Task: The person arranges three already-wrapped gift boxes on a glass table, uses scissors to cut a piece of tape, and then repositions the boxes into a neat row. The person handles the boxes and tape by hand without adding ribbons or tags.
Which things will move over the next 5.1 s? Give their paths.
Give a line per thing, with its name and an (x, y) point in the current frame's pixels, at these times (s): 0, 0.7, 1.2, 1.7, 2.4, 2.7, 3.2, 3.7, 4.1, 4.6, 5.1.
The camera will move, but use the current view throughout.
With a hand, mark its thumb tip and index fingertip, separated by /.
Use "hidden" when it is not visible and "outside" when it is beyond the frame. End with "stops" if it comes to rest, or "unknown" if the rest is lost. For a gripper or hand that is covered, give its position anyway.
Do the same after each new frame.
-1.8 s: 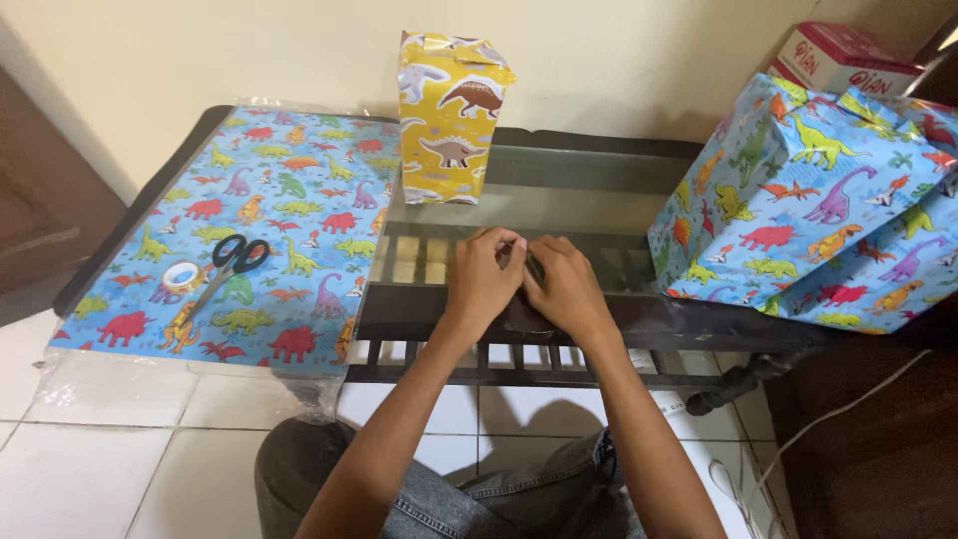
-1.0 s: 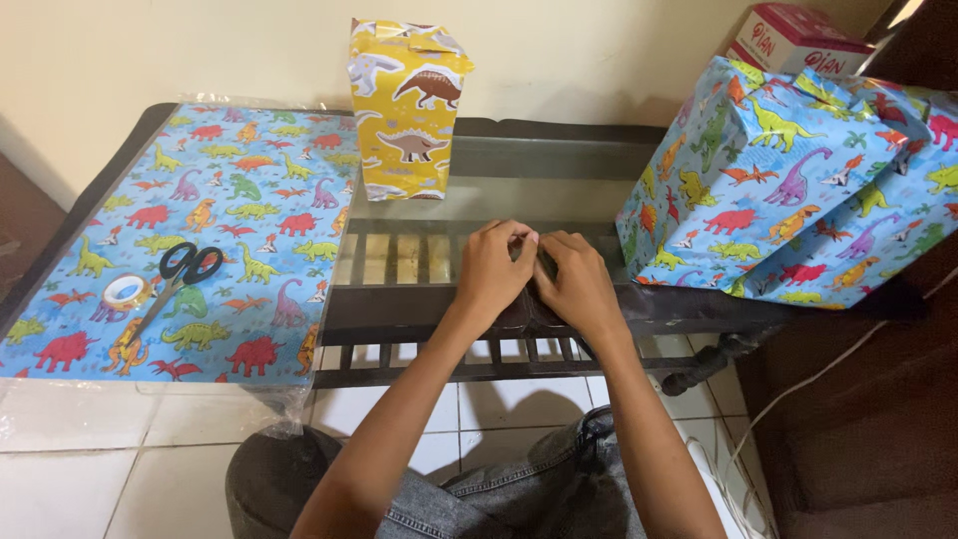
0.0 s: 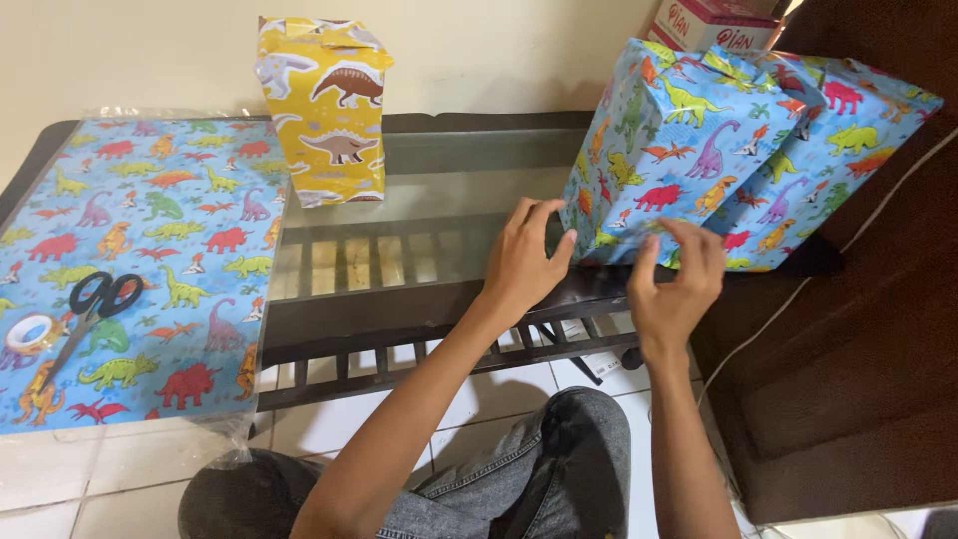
blue dinosaur gift box with raised flap: (681, 153) (672, 151) (573, 129) (493, 129) (474, 108) (453, 102) (451, 92) stops
left hand: (571, 234)/(561, 204) (599, 236)/(587, 189) (510, 215)/(495, 166) (439, 214)/(418, 167) (422, 192)/(403, 148) (406, 181)/(383, 143) (411, 176)/(385, 134) (414, 188)/(381, 145) (412, 189)/(383, 148) (416, 192)/(382, 146) (431, 199)/(424, 175)
right hand: (654, 239)/(663, 223) (655, 225)/(710, 201) (564, 211)/(612, 179) (493, 210)/(538, 174) (474, 183)/(507, 151) (458, 172)/(492, 144) (458, 162)/(487, 136) (456, 172)/(491, 135) (454, 173)/(485, 135) (455, 177)/(488, 134) (473, 205)/(512, 158)

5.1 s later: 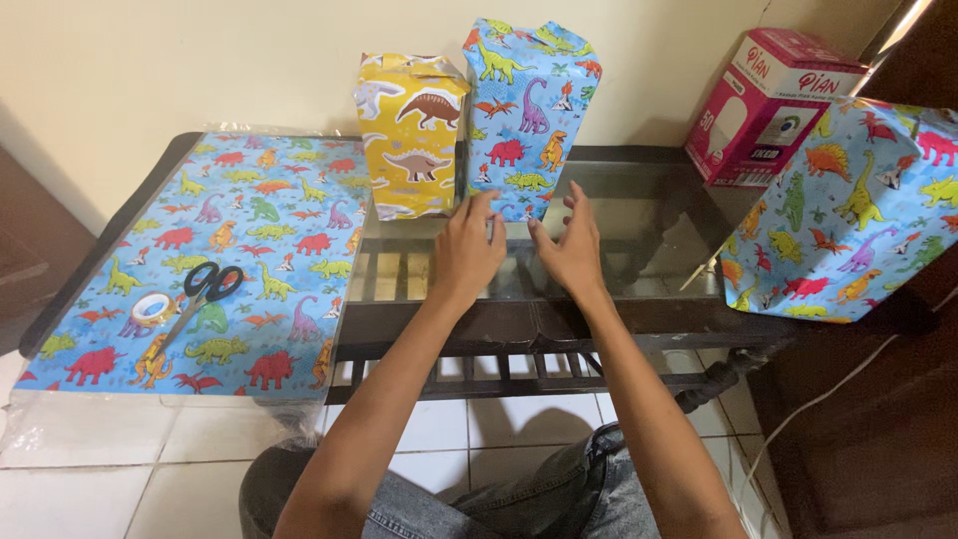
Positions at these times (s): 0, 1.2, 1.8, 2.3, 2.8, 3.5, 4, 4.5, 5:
blue dinosaur gift box with flat top: (841, 211) (841, 211) (841, 211) (908, 214) (842, 195) (794, 182) (807, 186) (794, 185) (787, 185)
left hand: (498, 218)/(493, 195) (621, 250)/(617, 247) (703, 278)/(706, 251) (730, 320)/(764, 271) (712, 316)/(761, 267) (688, 291)/(712, 252) (731, 284)/(719, 215) (727, 274)/(702, 210) (703, 265)/(695, 210)
right hand: (534, 226)/(576, 185) (637, 269)/(649, 249) (754, 295)/(766, 284) (782, 303)/(863, 281) (753, 285)/(811, 256) (706, 281)/(753, 249) (750, 274)/(797, 257) (741, 273)/(822, 254) (729, 269)/(810, 250)

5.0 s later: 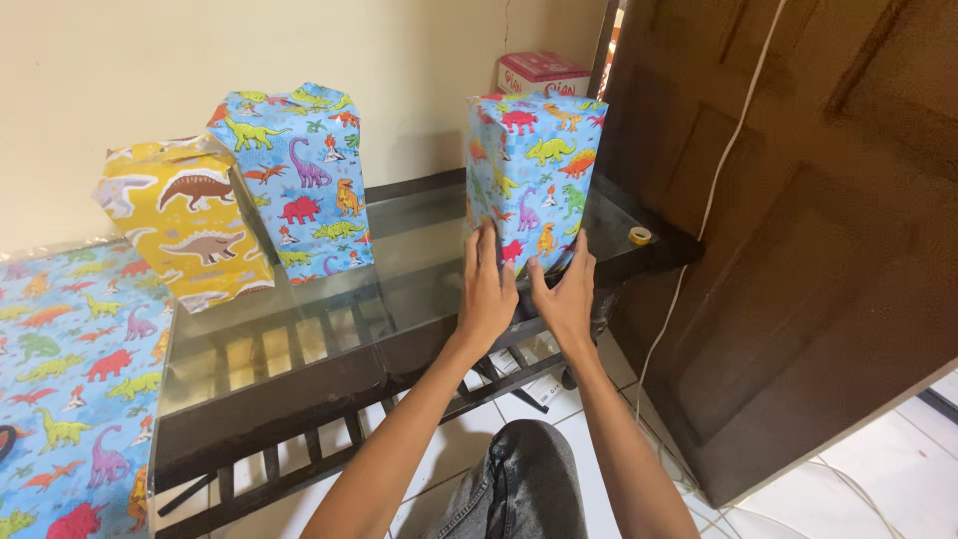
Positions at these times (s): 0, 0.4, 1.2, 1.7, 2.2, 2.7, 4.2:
blue dinosaur gift box with flat top: (533, 183) (514, 182) (490, 181) (476, 182) (462, 172) (435, 166) (421, 162)
left hand: (509, 263)/(487, 218) (479, 262)/(460, 217) (456, 262)/(435, 218) (450, 259)/(419, 220) (433, 250)/(401, 209) (407, 246)/(382, 201) (303, 236)/(253, 200)
right hand: (533, 260)/(586, 227) (513, 262)/(555, 233) (488, 263)/(531, 229) (473, 260)/(520, 219) (459, 252)/(502, 212) (443, 241)/(481, 200) (438, 173)/(479, 155)

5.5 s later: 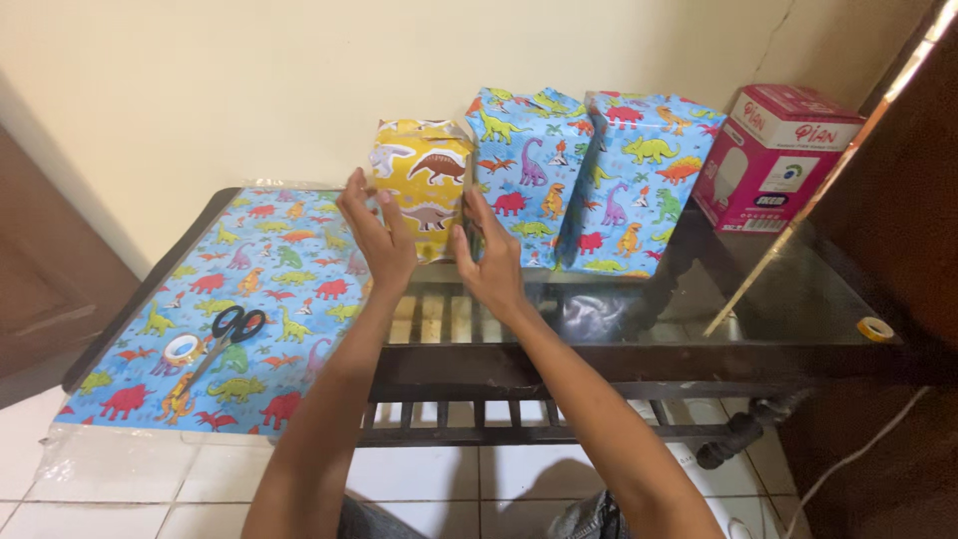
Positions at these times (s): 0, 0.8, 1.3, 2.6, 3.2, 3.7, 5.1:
left hand: (386, 196)/(360, 172) (385, 213)/(380, 198) (387, 217)/(378, 198) (397, 218)/(389, 220) (422, 223)/(361, 203) (417, 218)/(369, 213) (390, 217)/(367, 202)
right hand: (457, 230)/(476, 185) (427, 249)/(470, 198) (433, 254)/(467, 194) (440, 259)/(450, 203) (433, 257)/(449, 202) (436, 255)/(450, 205) (430, 262)/(435, 209)

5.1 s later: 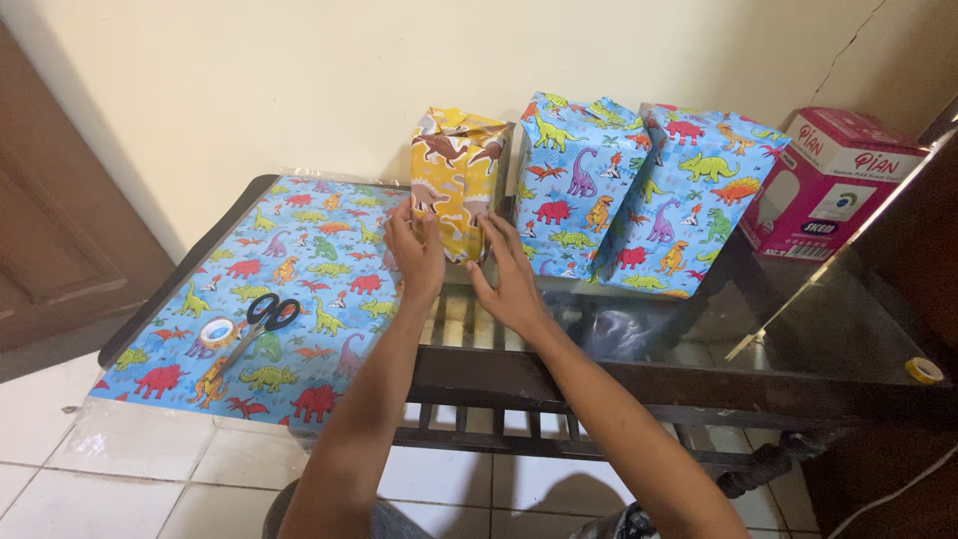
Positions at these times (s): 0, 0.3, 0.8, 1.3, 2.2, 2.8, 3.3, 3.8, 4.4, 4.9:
left hand: (431, 219)/(410, 202) (440, 222)/(417, 210) (443, 224)/(420, 214) (434, 221)/(424, 215) (459, 234)/(455, 238) (425, 217)/(408, 210) (439, 223)/(423, 221) (462, 236)/(456, 232) (432, 222)/(404, 202) (433, 222)/(404, 205)

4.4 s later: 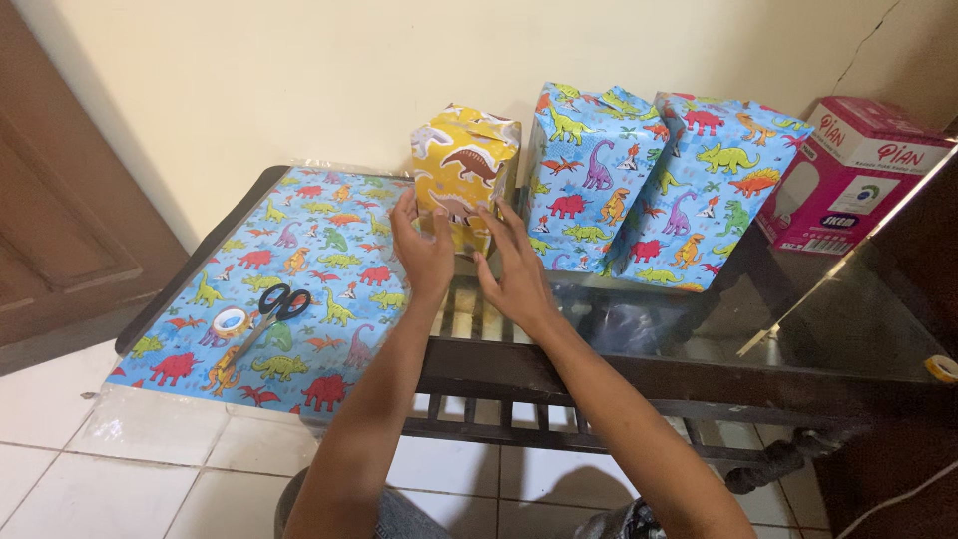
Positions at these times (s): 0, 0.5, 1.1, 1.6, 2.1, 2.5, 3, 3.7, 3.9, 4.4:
left hand: (440, 210)/(412, 191) (442, 211)/(412, 193) (445, 222)/(423, 192) (445, 223)/(418, 193) (445, 222)/(420, 191) (448, 220)/(422, 192) (442, 221)/(410, 191) (523, 250)/(520, 215) (523, 256)/(515, 214) (527, 266)/(520, 221)
right hand: (478, 258)/(483, 206) (485, 257)/(497, 202) (487, 260)/(493, 209) (488, 261)/(496, 207) (487, 261)/(499, 206) (487, 263)/(502, 207) (502, 257)/(513, 213) (607, 236)/(648, 202) (594, 239)/(639, 203) (588, 242)/(632, 202)

